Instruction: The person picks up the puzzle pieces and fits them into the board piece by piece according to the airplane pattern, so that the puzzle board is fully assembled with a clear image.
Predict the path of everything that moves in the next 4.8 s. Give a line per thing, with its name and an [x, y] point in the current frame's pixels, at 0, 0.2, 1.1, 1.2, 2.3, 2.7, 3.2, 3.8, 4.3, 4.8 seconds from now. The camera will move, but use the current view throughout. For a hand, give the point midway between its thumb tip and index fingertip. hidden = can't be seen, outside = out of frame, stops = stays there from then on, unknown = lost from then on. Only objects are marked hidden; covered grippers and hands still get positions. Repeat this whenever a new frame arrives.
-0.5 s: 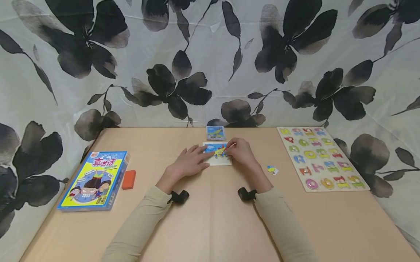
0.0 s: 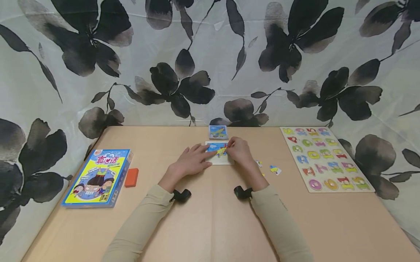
white multicolored jigsaw piece: [259, 164] [259, 164] [259, 164] [259, 164] [259, 164] [259, 164] [258, 163] [256, 159] [238, 149] [228, 152]
right hand: [227, 149] [227, 150] [229, 153] [228, 153] [233, 151] [247, 157] [257, 164] [254, 161] [236, 151] [229, 153]

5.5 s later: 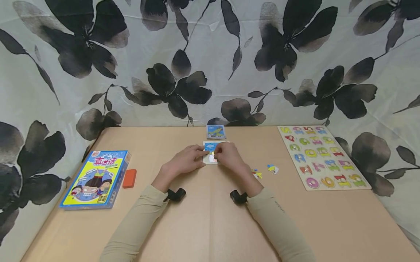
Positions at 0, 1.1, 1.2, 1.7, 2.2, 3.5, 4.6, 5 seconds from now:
yellow and white jigsaw piece: [258, 175] [258, 175] [258, 175] [258, 175] [258, 175] hidden [252, 174] [249, 173]
right hand: [214, 156] [212, 158] [212, 158] [211, 159] [211, 159] [222, 157] [255, 175] [252, 174]

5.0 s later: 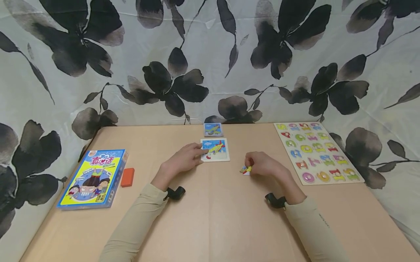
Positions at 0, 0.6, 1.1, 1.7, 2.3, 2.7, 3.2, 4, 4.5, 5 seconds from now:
yellow and white jigsaw piece: [246, 170] [228, 154] [217, 154] [212, 154] [215, 154] stops
right hand: [249, 170] [230, 153] [219, 152] [215, 156] [218, 155] [219, 155] [221, 156] [255, 156] [268, 164] [266, 163]

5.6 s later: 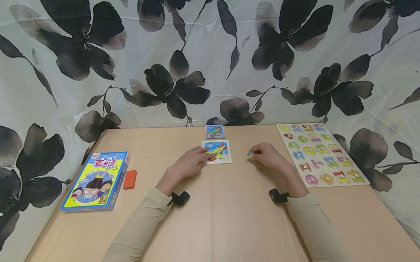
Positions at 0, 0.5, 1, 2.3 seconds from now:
blue, yellow and white jigsaw piece: [251, 156] [232, 155] [225, 155] [223, 155]
right hand: [250, 158] [232, 153] [225, 153] [226, 157]

